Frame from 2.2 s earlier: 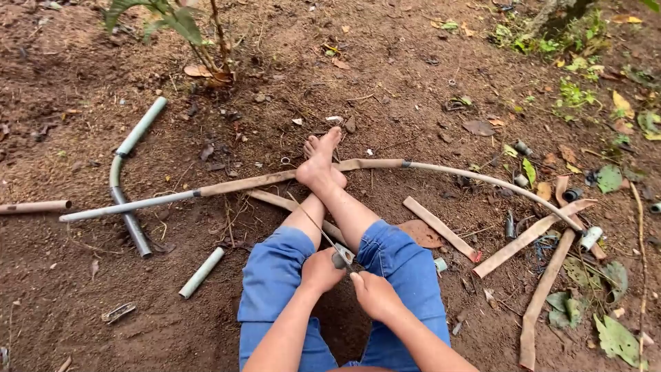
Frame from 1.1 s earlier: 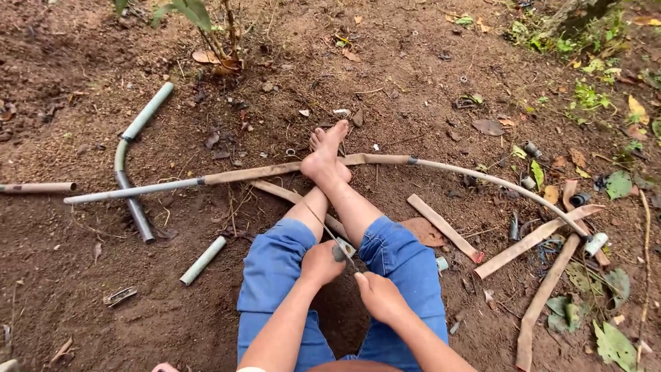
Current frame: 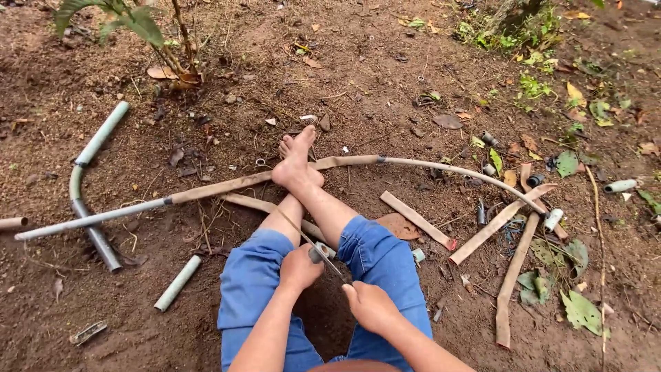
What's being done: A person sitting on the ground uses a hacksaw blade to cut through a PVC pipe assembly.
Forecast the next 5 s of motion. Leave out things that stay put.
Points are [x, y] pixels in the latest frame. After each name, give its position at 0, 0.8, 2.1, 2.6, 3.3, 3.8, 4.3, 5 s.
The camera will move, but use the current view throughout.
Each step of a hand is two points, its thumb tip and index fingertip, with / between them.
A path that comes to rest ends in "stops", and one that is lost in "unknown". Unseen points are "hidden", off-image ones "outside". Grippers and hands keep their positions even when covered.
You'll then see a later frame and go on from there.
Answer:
hacksaw blade: [315, 247] [307, 238] [318, 253] [317, 252] [306, 243] stops
right hand: [347, 289]/[356, 302] [337, 275]/[346, 289] [352, 296]/[357, 306] [347, 295]/[352, 306] [331, 278]/[340, 291] [332, 279]/[341, 292] [336, 276]/[344, 296] [331, 274]/[339, 291]

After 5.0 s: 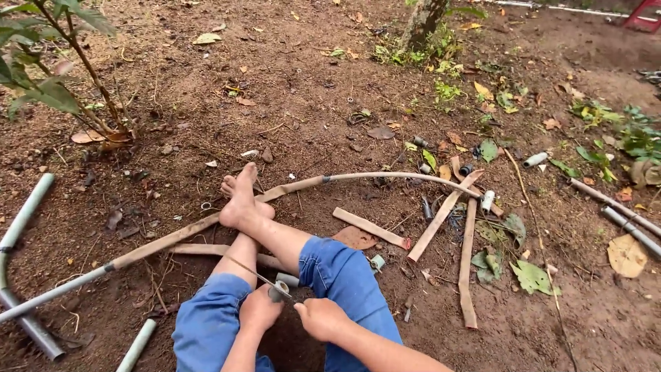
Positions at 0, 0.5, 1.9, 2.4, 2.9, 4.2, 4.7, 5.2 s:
hacksaw blade: [264, 280] [262, 279] [273, 283] [304, 296] [339, 230] [314, 238] [326, 236] [342, 235]
grey PVC pipe assembly with elbow: [277, 292] [277, 293] [280, 292] [285, 289] [237, 300] [211, 347] [237, 321] [156, 319]
left hand: [280, 304]/[274, 298] [279, 304]/[274, 296] [281, 303]/[279, 295] [281, 298]/[279, 297] [222, 267]/[217, 278] [33, 368]/[85, 326] [177, 312]/[189, 306] [201, 304]/[187, 309]
right hand: [298, 305]/[311, 320] [297, 305]/[309, 317] [313, 312]/[326, 322] [329, 323]/[336, 334] [355, 317]/[351, 329] [301, 325]/[298, 299] [290, 335]/[296, 301] [345, 286]/[334, 280]

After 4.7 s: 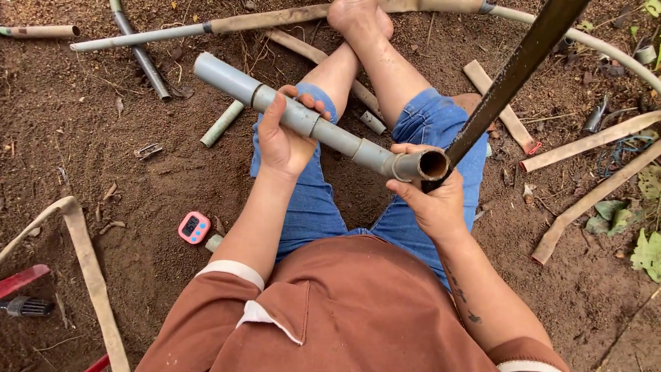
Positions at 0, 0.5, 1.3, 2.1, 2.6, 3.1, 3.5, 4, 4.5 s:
hacksaw blade: [506, 85] [526, 92] [409, 178] [406, 116] [381, 134] [398, 108] [391, 109] [378, 98] [371, 86]
grey PVC pipe assembly with elbow: [336, 136] [254, 92] [280, 70] [276, 57] [262, 51] [369, 109] [375, 111] [372, 109] [366, 103]
left hand: [276, 95]/[289, 93] [302, 97]/[286, 96] [298, 87]/[307, 81] [260, 46]/[298, 47] [273, 66]/[284, 49] [367, 125]/[362, 106] [374, 126]/[364, 114] [363, 121]/[361, 116] [353, 114]/[353, 116]
right hand: [387, 182]/[410, 149] [481, 164]/[467, 147] [411, 192]/[400, 199] [419, 200]/[413, 192] [414, 210]/[418, 190] [421, 194]/[420, 173] [416, 184]/[417, 161] [410, 168]/[409, 148] [401, 160]/[401, 151]

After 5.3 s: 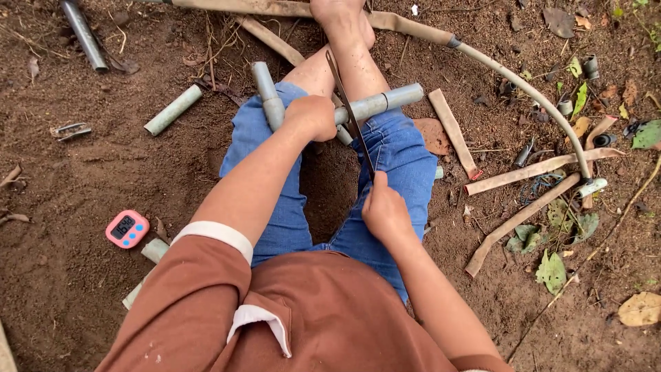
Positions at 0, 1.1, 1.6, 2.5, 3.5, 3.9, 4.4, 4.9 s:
hacksaw blade: [351, 117] [345, 100] [342, 95] [350, 114] [349, 111] [349, 107] stops
right hand: [372, 192]/[374, 187] [369, 180]/[371, 166] [366, 175]/[367, 164] [373, 191]/[373, 180] [371, 189]/[375, 181] [371, 186]/[372, 177] [366, 179]/[369, 172] [368, 181]/[370, 171]

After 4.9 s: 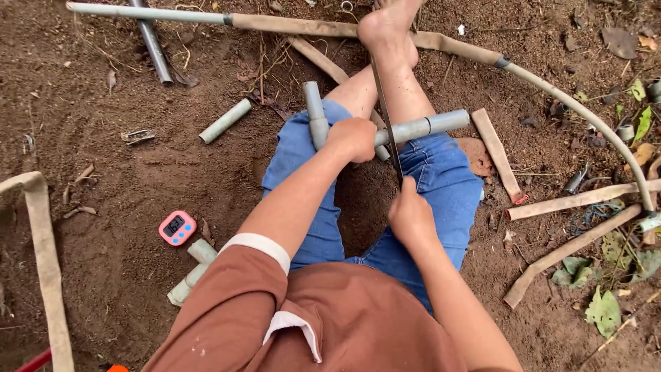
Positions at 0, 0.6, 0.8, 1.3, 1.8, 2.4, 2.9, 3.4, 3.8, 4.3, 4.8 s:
hacksaw blade: [386, 120] [386, 120] [378, 84] [378, 87] [378, 87] [386, 115] [385, 115] [385, 117] [380, 95] [384, 95] [387, 104]
right hand: [402, 197]/[405, 186] [402, 195]/[406, 185] [394, 163]/[396, 155] [395, 164]/[395, 157] [396, 167]/[397, 156] [404, 192]/[405, 178] [402, 193]/[402, 181] [401, 196]/[402, 185] [398, 171]/[397, 161] [398, 174]/[402, 159] [401, 179]/[404, 167]

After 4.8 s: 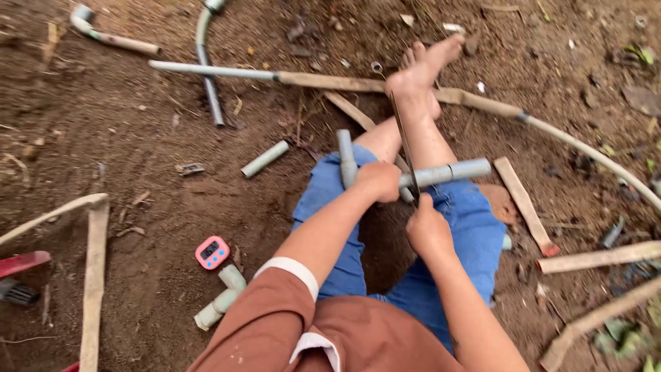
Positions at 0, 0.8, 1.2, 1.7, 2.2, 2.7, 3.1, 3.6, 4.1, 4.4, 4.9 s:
hacksaw blade: [405, 147] [412, 173] [409, 168] [406, 169] [399, 156] [396, 147] [402, 169] [401, 166] [405, 168] [396, 141] [399, 151]
grey PVC pipe assembly with elbow: [404, 181] [402, 175] [401, 175] stops
left hand: [388, 191]/[385, 188] [387, 186]/[384, 187] [386, 186]/[382, 188] [383, 186]/[379, 188] [376, 184]/[376, 179] [377, 184]/[375, 183] stops
right hand: [422, 216]/[424, 204] [424, 239]/[425, 233] [421, 236]/[424, 234] [424, 227]/[405, 225] [419, 211]/[404, 225] [417, 202]/[405, 217] [422, 226]/[410, 241] [422, 224]/[410, 239] [426, 226]/[413, 242] [413, 196]/[402, 211] [419, 206]/[408, 221]

